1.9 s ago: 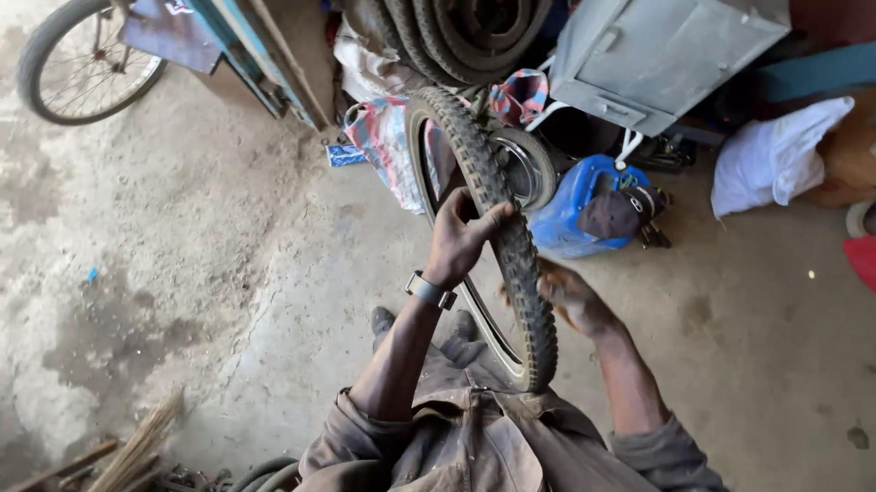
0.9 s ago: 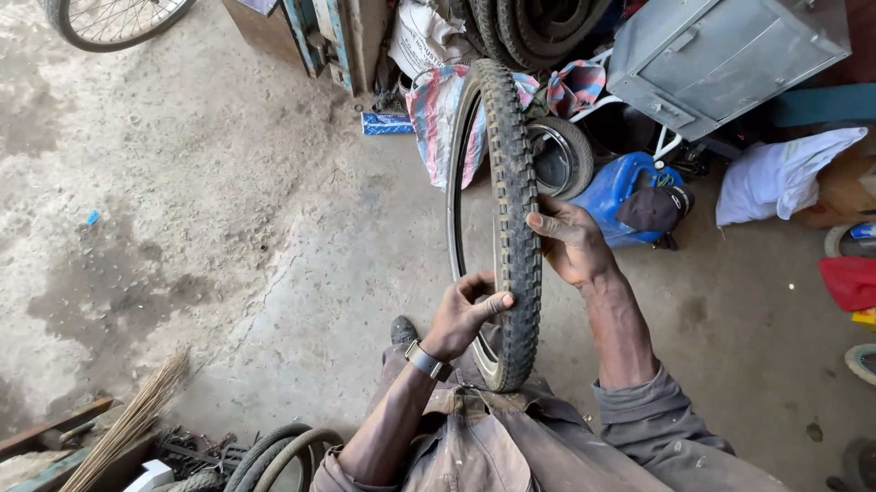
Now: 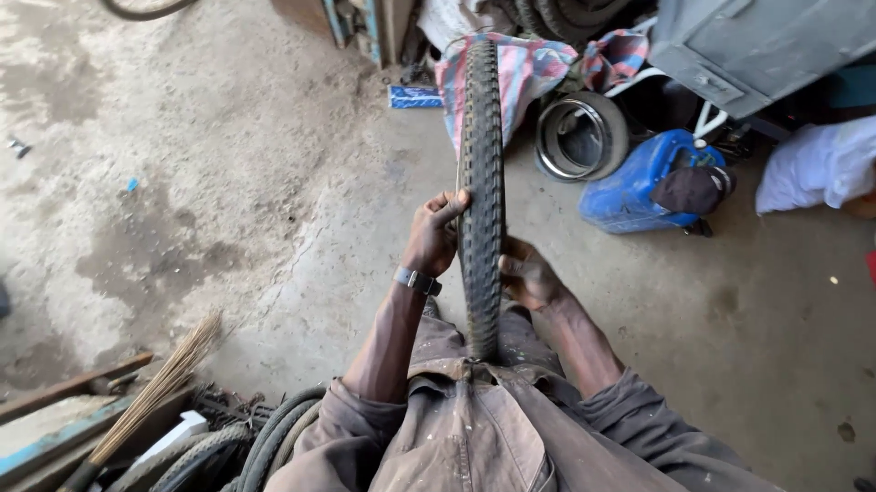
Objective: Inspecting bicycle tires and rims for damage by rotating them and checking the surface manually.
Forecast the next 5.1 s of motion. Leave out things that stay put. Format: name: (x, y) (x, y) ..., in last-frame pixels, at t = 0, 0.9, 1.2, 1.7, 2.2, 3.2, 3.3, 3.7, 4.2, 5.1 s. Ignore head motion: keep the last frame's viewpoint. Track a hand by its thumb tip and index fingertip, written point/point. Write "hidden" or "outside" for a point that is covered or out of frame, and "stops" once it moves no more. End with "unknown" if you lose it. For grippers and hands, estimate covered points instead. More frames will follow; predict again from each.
dark knobby bicycle tire with pale sidewall stripe: (480, 202) (435, 232) (438, 232) (435, 243) (443, 242) (501, 220) (500, 219) (475, 208) (471, 208) (486, 206)
left hand: (465, 195)/(465, 205) (464, 260)/(446, 216) (464, 264)/(450, 220) (451, 268)/(444, 229) (447, 249)/(459, 245) (562, 262)/(560, 223) (581, 267)/(576, 228) (598, 262)/(607, 245) (587, 262)/(592, 238) (587, 243)/(576, 227)
right hand: (498, 260)/(485, 241) (471, 170)/(460, 180) (485, 169)/(469, 174) (476, 178)/(462, 183) (482, 184)/(472, 191) (551, 208)/(553, 175) (561, 219)/(554, 188) (618, 226)/(583, 190) (603, 224)/(563, 185) (580, 216)/(560, 171)

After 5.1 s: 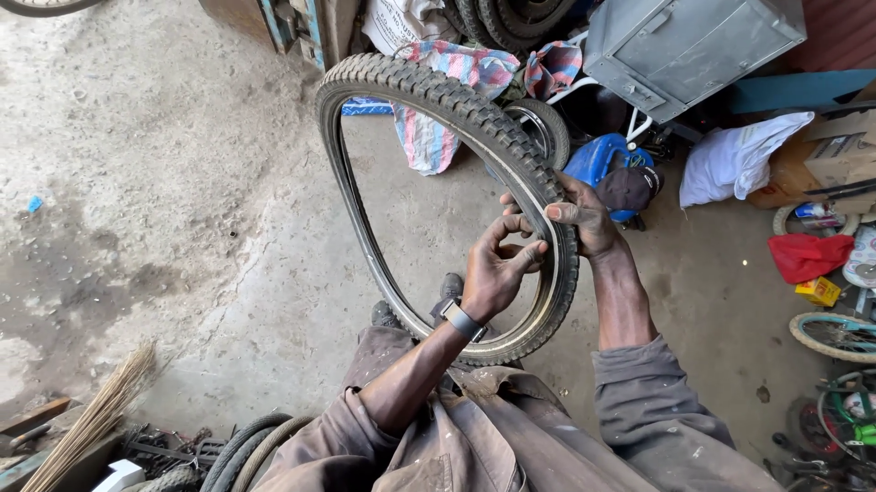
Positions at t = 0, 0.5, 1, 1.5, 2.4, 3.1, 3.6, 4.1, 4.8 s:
dark knobby bicycle tire with pale sidewall stripe: (446, 209) (462, 210) (459, 209) (456, 211) (469, 216) (483, 169) (384, 236) (347, 202) (322, 102)
left hand: (546, 241)/(535, 226) (520, 231)/(525, 216) (528, 256)/(530, 243) (520, 256)/(524, 242) (507, 276)/(507, 266) (459, 310)/(451, 267) (356, 262)/(357, 225) (400, 46)/(389, 3) outside
right hand: (540, 215)/(517, 172) (516, 210)/(514, 173) (530, 228)/(523, 187) (512, 230)/(506, 183) (513, 214)/(513, 187) (534, 158)/(501, 152) (453, 235)/(439, 240) (436, 107)/(455, 79) outside

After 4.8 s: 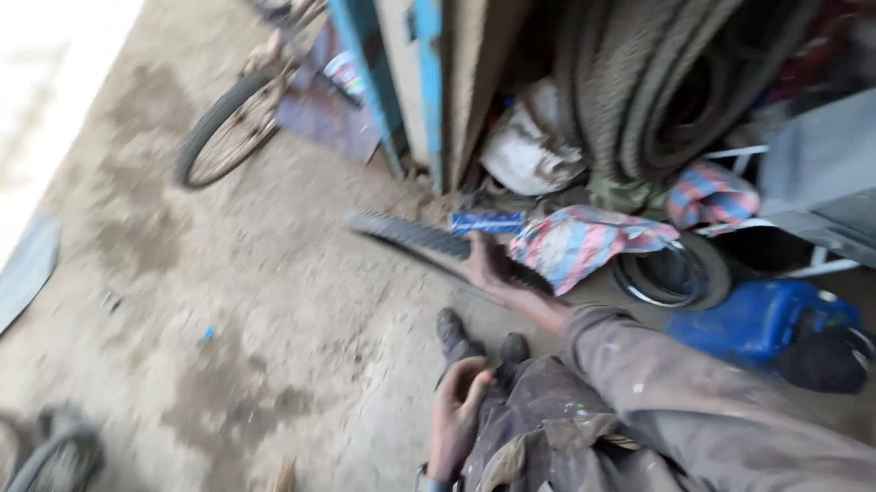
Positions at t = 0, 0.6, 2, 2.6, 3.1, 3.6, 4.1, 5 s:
dark knobby bicycle tire with pale sidewall stripe: (445, 253) (418, 204) stops
dusty tan bicycle tire: (719, 68) (719, 68) (854, 47) outside outside outside outside outside
left hand: (488, 374)/(488, 365) (523, 241)/(527, 242) outside outside outside (856, 133)/(792, 162) outside/(875, 206) (731, 299)/(713, 289)
right hand: (449, 259)/(464, 236) (579, 250)/(578, 252) outside outside outside outside outside outside

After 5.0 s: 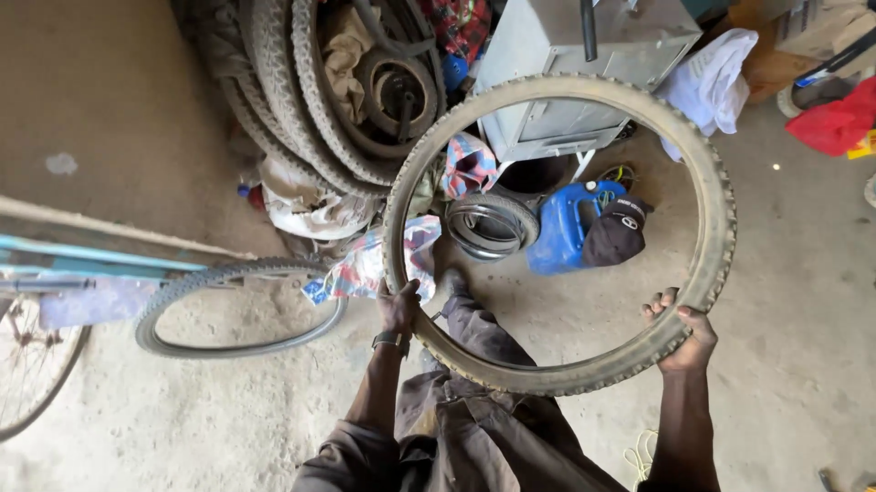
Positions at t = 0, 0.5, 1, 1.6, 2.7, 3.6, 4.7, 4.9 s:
dusty tan bicycle tire: (558, 234) (501, 223) (468, 187) (323, 365) (286, 354) (257, 311) stops
left hand: (418, 281)/(406, 279) (360, 341)/(348, 345) (349, 379)/(351, 382) outside/(286, 478) (237, 369)/(235, 374) (295, 278)/(306, 270) (320, 131)/(319, 129) (316, 152)/(315, 149)
right hand: (682, 314)/(681, 298) (638, 354)/(629, 330) (540, 420)/(529, 402) outside (238, 425)/(243, 414) (375, 221)/(373, 210) outside outside

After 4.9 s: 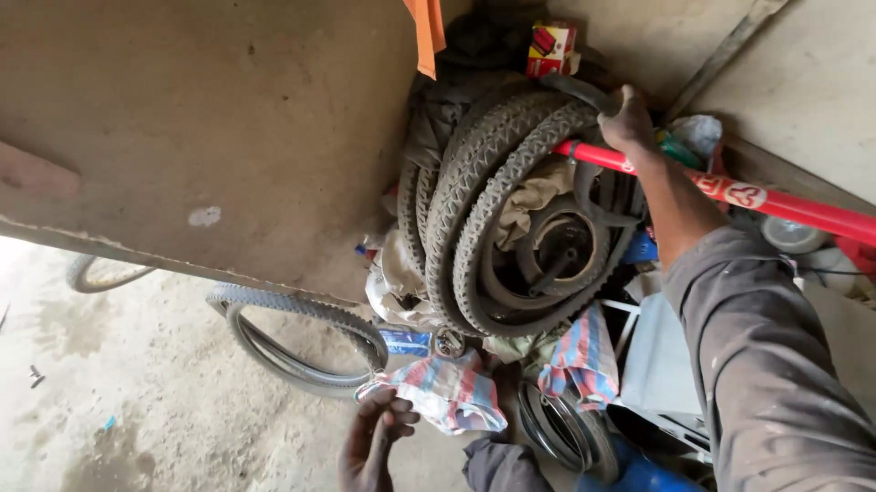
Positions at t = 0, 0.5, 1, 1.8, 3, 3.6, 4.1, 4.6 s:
limp black inner tube: (595, 144) (714, 89) (633, 180) (382, 463) hidden hidden hidden hidden
gray bicycle tire with chunky knobs: (545, 219) (545, 219) (545, 219) (545, 219) (545, 219) (578, 238) (711, 280) (803, 333)
left hand: (386, 419)/(393, 397) (450, 408)/(456, 398) (513, 435)/(511, 411) (390, 453)/(385, 422) (482, 287)/(457, 258) (571, 278)/(559, 266) (823, 400)/(767, 351) outside
right hand: (603, 117)/(607, 107) (770, 35)/(768, 19) unknown

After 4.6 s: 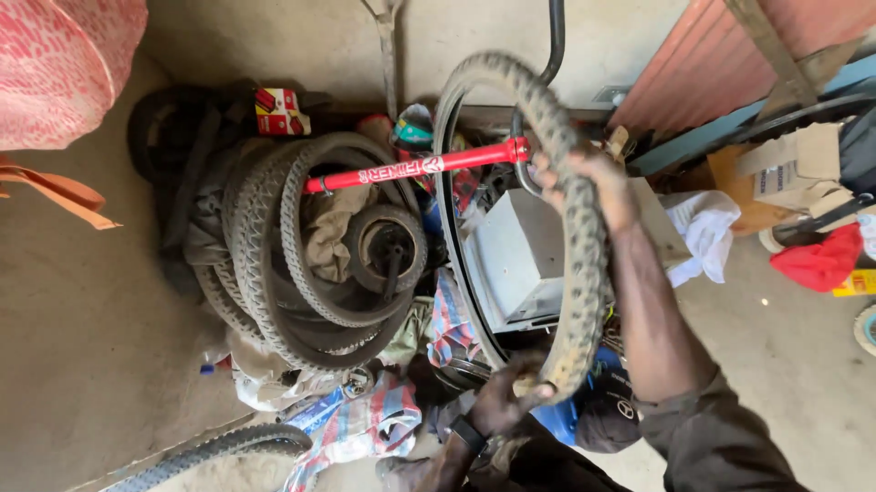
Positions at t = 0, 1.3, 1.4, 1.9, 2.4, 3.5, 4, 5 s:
gray bicycle tire with chunky knobs: (520, 230) (570, 276) (573, 299) (509, 328) (472, 413) outside outside outside
left hand: (554, 394)/(540, 346) (526, 437)/(528, 419) (524, 455)/(527, 441) (475, 469)/(467, 462) outside outside outside outside
right hand: (569, 164)/(545, 139) (756, 298)/(710, 260) (773, 348)/(727, 321) (680, 421)/(658, 407) (650, 483)/(634, 477) outside outside outside

